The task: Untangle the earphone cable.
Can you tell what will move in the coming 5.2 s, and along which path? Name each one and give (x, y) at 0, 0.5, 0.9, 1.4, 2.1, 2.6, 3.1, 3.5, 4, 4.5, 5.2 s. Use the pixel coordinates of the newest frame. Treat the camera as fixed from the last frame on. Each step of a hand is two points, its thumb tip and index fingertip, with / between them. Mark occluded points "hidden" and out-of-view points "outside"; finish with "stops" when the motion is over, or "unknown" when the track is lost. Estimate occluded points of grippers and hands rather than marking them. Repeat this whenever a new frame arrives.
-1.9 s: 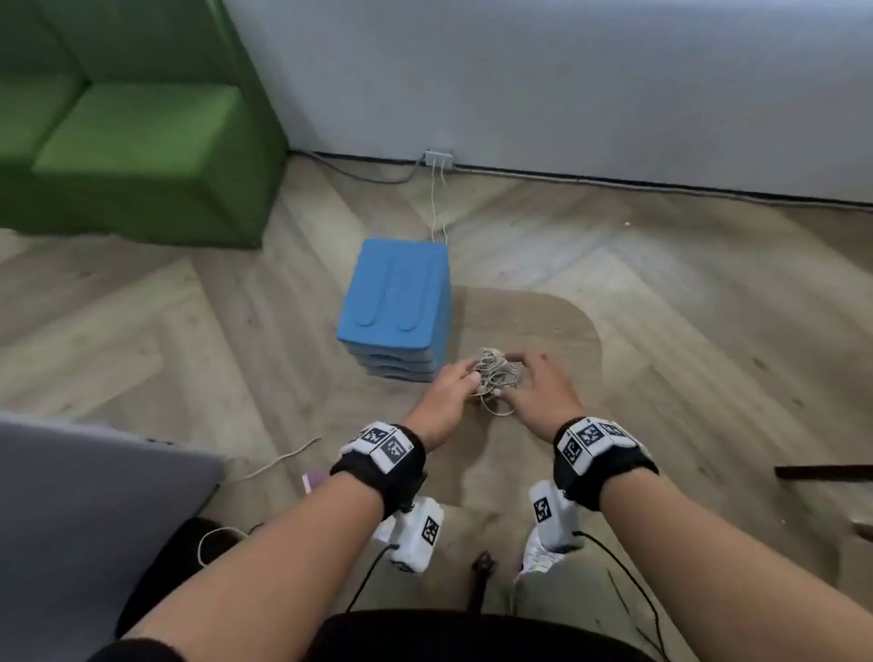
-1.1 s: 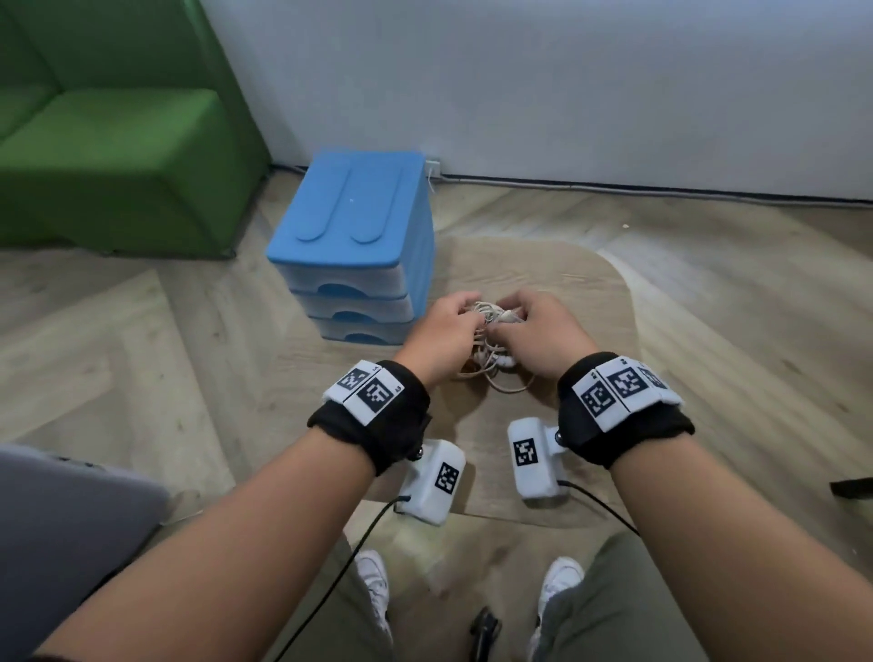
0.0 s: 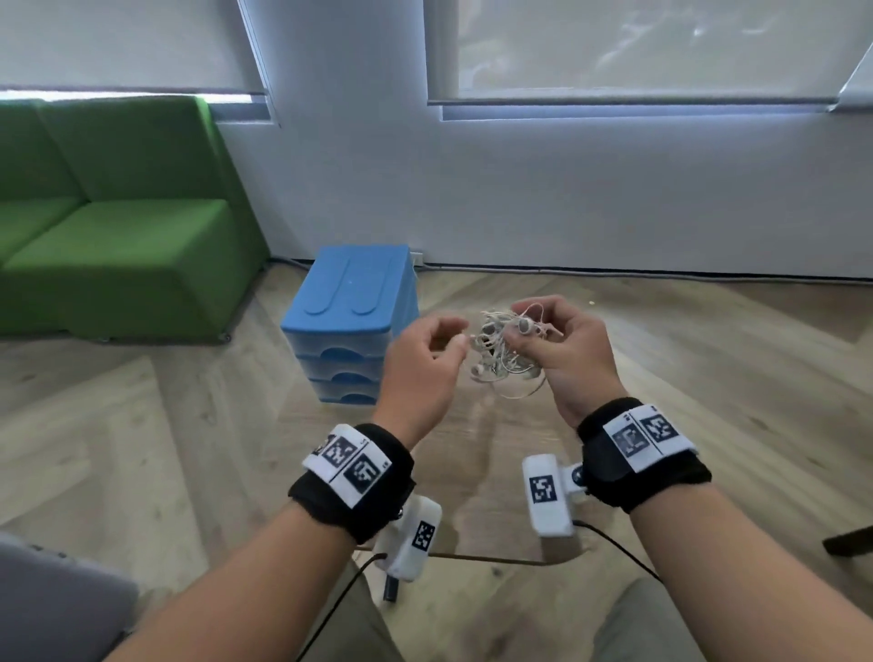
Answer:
tangled white earphones: (505, 347) (444, 357) (454, 345) (463, 344) (449, 341) (445, 334) (450, 341) (454, 340) (441, 328) (437, 328) (455, 356)
left hand: (459, 332)/(467, 328) (438, 346)/(452, 343) (425, 351)/(450, 329) (439, 347)/(461, 324) (433, 333)/(448, 313) (423, 325)/(444, 314) (447, 320)/(464, 321) (461, 344)/(465, 334) (425, 338)/(446, 314) (415, 343)/(431, 303) (433, 371)/(455, 334)
right hand: (503, 335)/(515, 313) (487, 383)/(462, 337) (500, 344)/(493, 321) (487, 323)/(491, 319) (468, 327)/(475, 315) (470, 367)/(473, 355) (473, 364)/(475, 362) (495, 364)/(500, 367) (543, 359)/(541, 354) (505, 354)/(524, 354) (489, 388)/(499, 383)

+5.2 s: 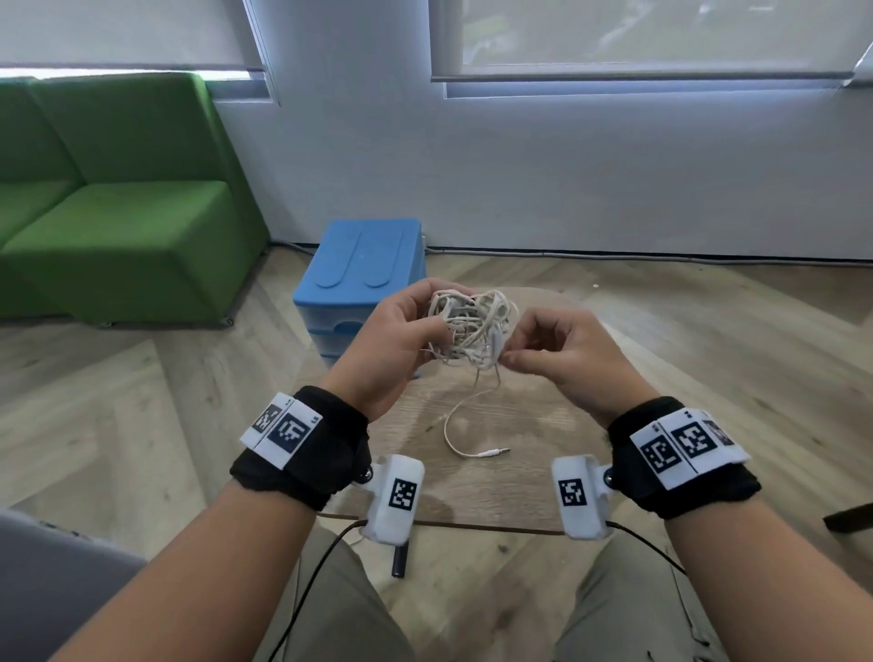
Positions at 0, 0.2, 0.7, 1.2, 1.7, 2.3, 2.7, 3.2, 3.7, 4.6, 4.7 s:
tangled white earphones: (472, 328) (473, 342) (466, 360) (489, 348) (475, 353) (470, 347) (469, 336) (473, 323) (474, 320) (489, 308) (489, 307)
left hand: (450, 342)/(472, 305) (444, 356)/(477, 321) (476, 358)/(481, 327) (481, 340)/(465, 323) (468, 349)/(464, 329) (457, 348)/(454, 322) (467, 340)/(454, 313) (477, 340)/(461, 314) (471, 343)/(462, 324) (472, 346)/(479, 335) (473, 344)/(478, 334)
right hand: (505, 361)/(515, 355) (532, 301)/(516, 299) (484, 352)/(484, 344) (502, 332)/(509, 328) (501, 351)/(504, 355) (490, 328)/(499, 341) (489, 326)/(493, 337) (484, 319)/(489, 329) (483, 325)/(481, 331) (491, 328)/(507, 302) (496, 331)/(512, 302)

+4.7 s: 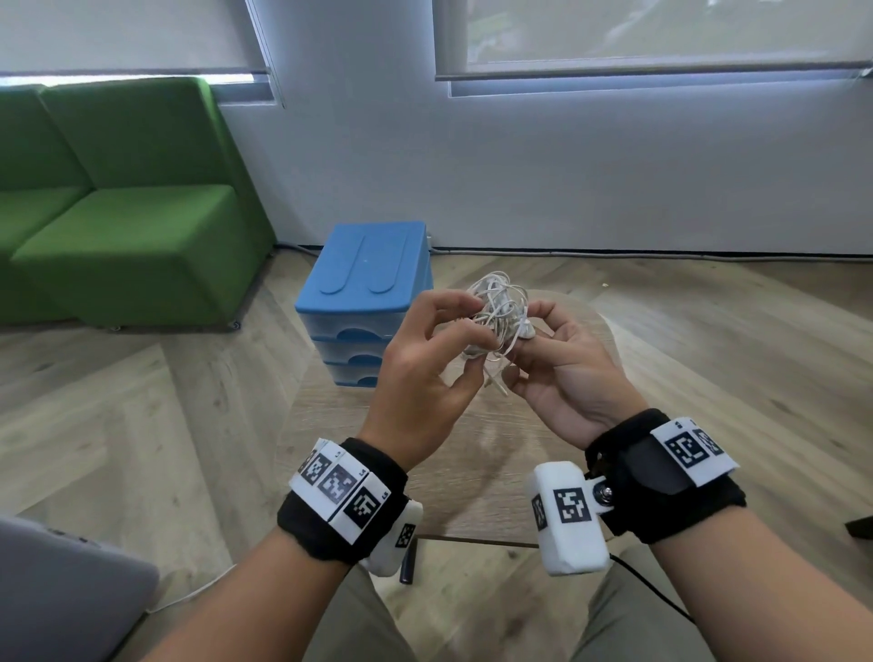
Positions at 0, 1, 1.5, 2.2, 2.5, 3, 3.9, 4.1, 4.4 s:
tangled white earphones: (498, 314) (489, 310) (493, 313) (492, 318) (488, 334) (476, 345) (464, 346) (462, 348) (448, 334)
left hand: (481, 353)/(486, 343) (495, 340)/(473, 307) (485, 342)/(479, 309) (486, 342)/(494, 294) (478, 351)/(494, 311) (464, 359)/(484, 328) (453, 337)/(475, 329) (452, 328)/(471, 324) (429, 319)/(446, 305)
right hand: (505, 338)/(521, 308) (507, 313)/(533, 292) (511, 320)/(520, 297) (504, 325)/(516, 304) (506, 290)/(483, 271) (514, 287)/(513, 289) (485, 304)/(477, 313) (506, 289)/(502, 305) (576, 266)/(560, 274)

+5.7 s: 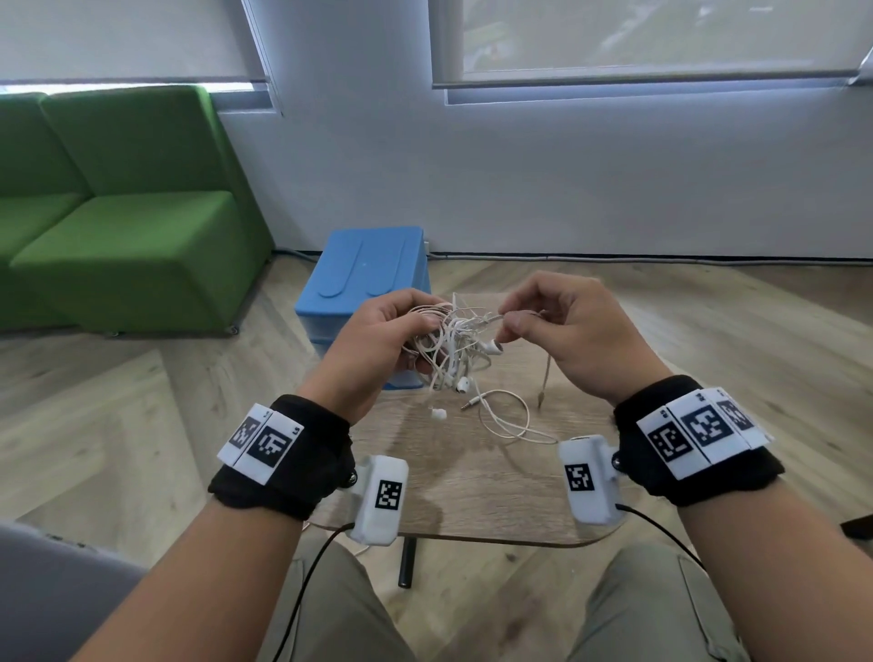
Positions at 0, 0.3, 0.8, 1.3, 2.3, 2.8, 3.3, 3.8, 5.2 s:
tangled white earphones: (450, 345) (455, 353) (464, 359) (458, 358) (458, 369) (457, 369) (460, 370) (453, 371) (469, 355)
left hand: (432, 324)/(449, 319) (437, 324)/(457, 320) (463, 327)/(468, 309) (441, 337)/(463, 325) (457, 335)/(466, 336) (454, 343)/(466, 340) (436, 340)/(475, 329) (469, 333)/(455, 341) (469, 304)/(458, 316)
right hand: (509, 319)/(506, 315) (488, 332)/(489, 333) (497, 321)/(494, 334) (498, 317)/(503, 329) (451, 354)/(450, 352) (474, 326)/(477, 334) (522, 273)/(521, 273) (482, 361)/(501, 370) (476, 332)/(500, 332)

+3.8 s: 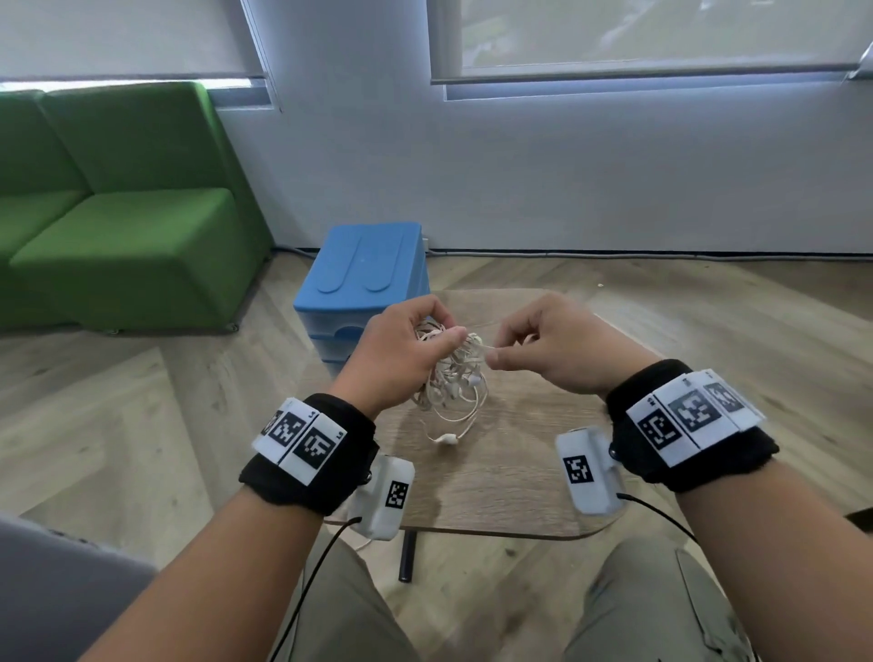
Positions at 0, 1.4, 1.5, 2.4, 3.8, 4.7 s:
tangled white earphones: (452, 366) (467, 349) (469, 350) (465, 347) (464, 358) (456, 351)
left hand: (466, 328)/(453, 336) (467, 299)/(455, 311) (466, 297)/(453, 299) (449, 298)/(472, 286) (441, 318)/(470, 301) (430, 322)/(457, 293)
right hand: (480, 355)/(499, 365) (473, 326)/(498, 326) (481, 314)/(499, 329) (537, 249)/(544, 264) (539, 285)/(524, 302) (498, 332)/(494, 339)

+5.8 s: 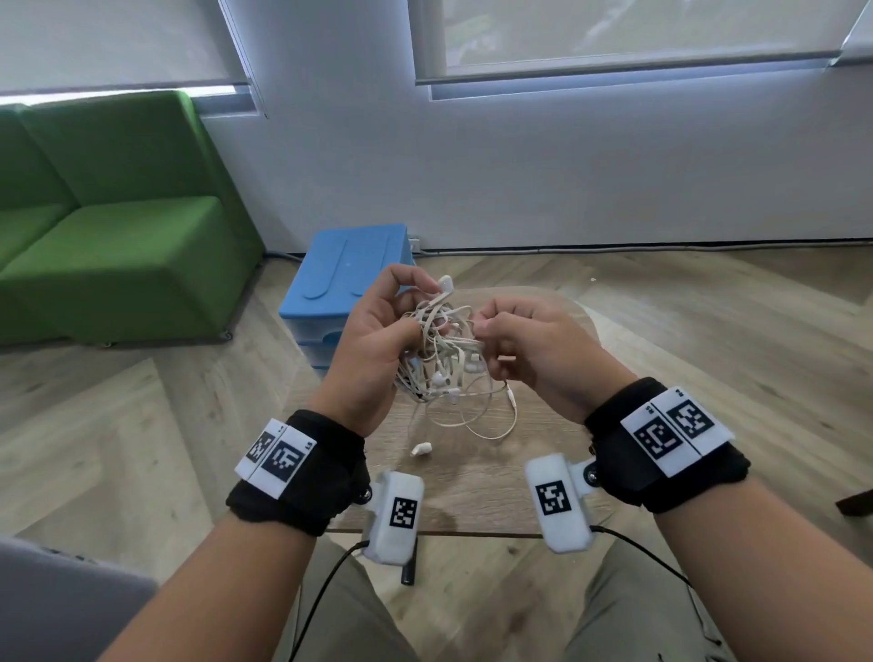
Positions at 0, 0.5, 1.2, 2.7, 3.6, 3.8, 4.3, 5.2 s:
tangled white earphones: (443, 351) (446, 348) (441, 353) (435, 346) (425, 348) (426, 351) (431, 356) (438, 359)
left hand: (429, 333)/(437, 294) (427, 345)/(438, 301) (409, 337)/(428, 295) (415, 326)/(429, 288) (403, 335)/(416, 274) (401, 343)/(418, 277) (417, 343)/(425, 276) (432, 327)/(440, 296)
right hand: (477, 331)/(480, 338) (518, 285)/(517, 291) (517, 317)/(526, 326) (500, 321)/(496, 334) (584, 272)/(578, 304) (545, 285)/(539, 311) (470, 333)/(467, 338) (469, 338)/(475, 334)

